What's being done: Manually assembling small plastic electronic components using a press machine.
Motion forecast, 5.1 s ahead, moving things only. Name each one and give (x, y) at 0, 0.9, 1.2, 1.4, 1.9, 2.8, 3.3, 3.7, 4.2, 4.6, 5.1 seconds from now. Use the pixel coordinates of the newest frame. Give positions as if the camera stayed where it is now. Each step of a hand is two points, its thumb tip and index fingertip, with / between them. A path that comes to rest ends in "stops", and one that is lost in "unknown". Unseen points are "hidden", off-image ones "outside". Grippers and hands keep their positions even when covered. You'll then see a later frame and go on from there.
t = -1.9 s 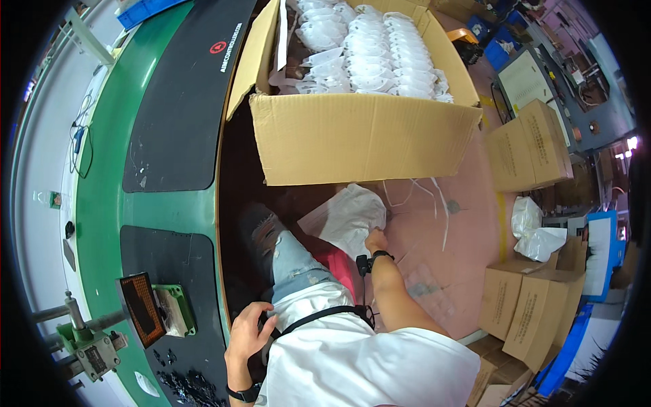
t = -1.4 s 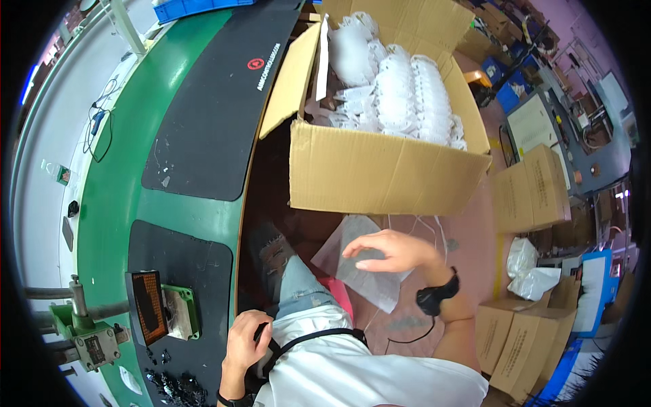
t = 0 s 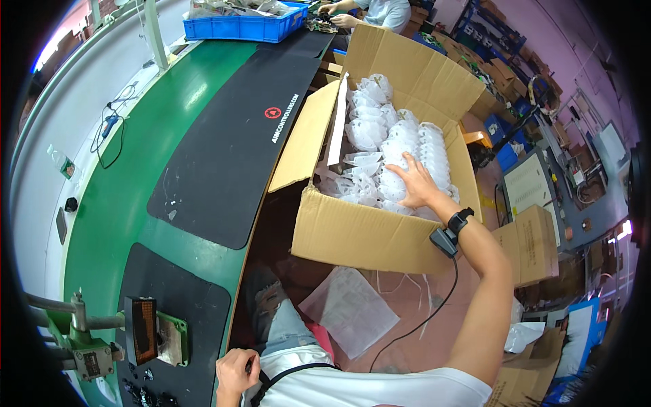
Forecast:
open cardboard box of white plastic shells: (381, 178) (381, 178) (381, 178) (381, 178) (381, 178) (365, 203) (368, 187) (371, 189) (369, 189) (377, 193) (374, 192)
left hand: (255, 357)/(254, 356) (261, 351)/(259, 349) (280, 333)/(277, 328) (279, 331)/(276, 324) (312, 297)/(307, 293) (291, 254)/(286, 247) (288, 253)/(281, 245) (290, 250)/(283, 243) (286, 249)/(277, 243) (292, 252)/(282, 247) (287, 274)/(282, 263)
right hand: (398, 203)/(389, 166) (416, 183)/(411, 162) (400, 169)/(406, 142) (394, 188)/(399, 159) (378, 313)/(373, 306) (398, 290)/(403, 290) (392, 284)/(397, 284) (393, 279)/(398, 279) (394, 275)/(400, 274) (398, 281)/(404, 279) (378, 312)/(375, 304)

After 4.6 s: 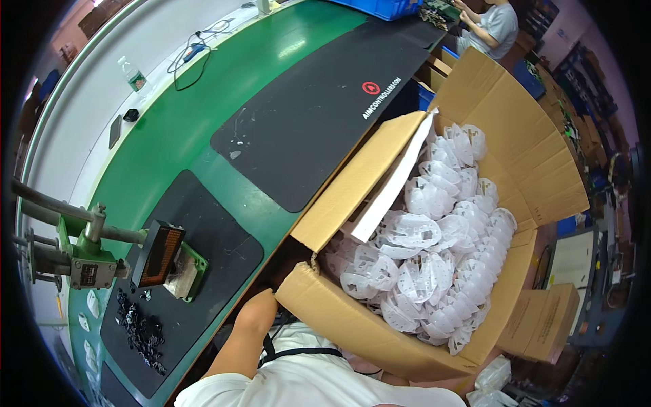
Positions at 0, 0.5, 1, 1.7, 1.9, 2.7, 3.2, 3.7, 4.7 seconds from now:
open cardboard box of white plastic shells: (422, 249) (296, 343) stops
white plastic shell: hidden hidden hidden hidden hidden hidden hidden (393, 310) (159, 347)
left hand: (311, 259)/(307, 247) (289, 282)/(294, 266) (244, 355)/(252, 340) (161, 280)/(160, 278) (163, 277)/(162, 274) (158, 293)/(158, 289) (151, 325)/(151, 320) (155, 322)/(158, 320) (156, 343)/(148, 332)
right hand: (399, 324)/(406, 325) (358, 344)/(362, 335) (316, 325)/(318, 304) (340, 302)/(354, 273) (302, 290)/(312, 263) (306, 260)/(312, 237) (417, 320)/(436, 290) (395, 319)/(412, 293) (160, 332)/(152, 313)

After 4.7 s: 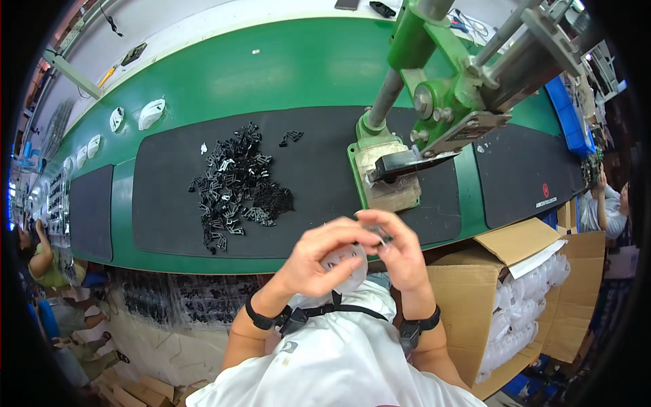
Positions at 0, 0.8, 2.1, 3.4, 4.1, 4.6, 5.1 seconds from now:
white plastic shell: (346, 265) (342, 228) (355, 255) (362, 243) (380, 242) (408, 178) (403, 171)
small black plastic clip: (378, 233) (375, 237) (358, 277) (370, 255) (386, 248) (408, 178) (403, 166)
left hand: (354, 258)/(368, 237) (326, 213)/(315, 193) (356, 285)/(369, 237) (374, 275)/(371, 230) (383, 264)/(374, 232) (405, 192)/(391, 160) (408, 187)/(394, 156)
right hand: (378, 245)/(369, 210) (376, 244)/(380, 220) (365, 277)/(363, 268) (379, 248)/(387, 240) (395, 250)/(391, 230) (421, 173)/(428, 158) (442, 177)/(454, 152)

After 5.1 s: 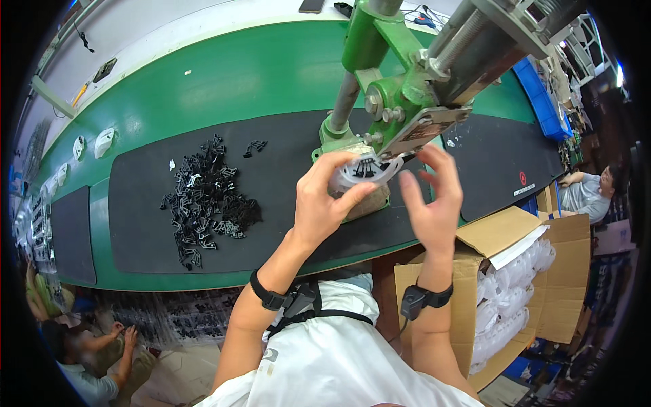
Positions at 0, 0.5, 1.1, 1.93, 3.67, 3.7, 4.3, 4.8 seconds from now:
white plastic shell: (366, 173) (368, 174) (370, 174) (372, 171) (373, 172) (373, 170) (370, 182) (233, 88)
small black plastic clip: (365, 168) (367, 169) (371, 171) (371, 169) (371, 172) (372, 170) (370, 186) (237, 89)
press lever with red knob: (461, 33) (461, 33) (461, 33) hidden (471, 192) (473, 191) (535, 13) (498, 13)
left hand: (373, 188)/(355, 158) (372, 188)/(359, 159) (375, 193)/(350, 162) (379, 183)/(352, 158) (380, 184)/(353, 159) (380, 183)/(353, 159) (371, 198)/(352, 175) (216, 90)/(203, 94)
right hand: (407, 175)/(418, 149) (436, 158)/(450, 128) unknown

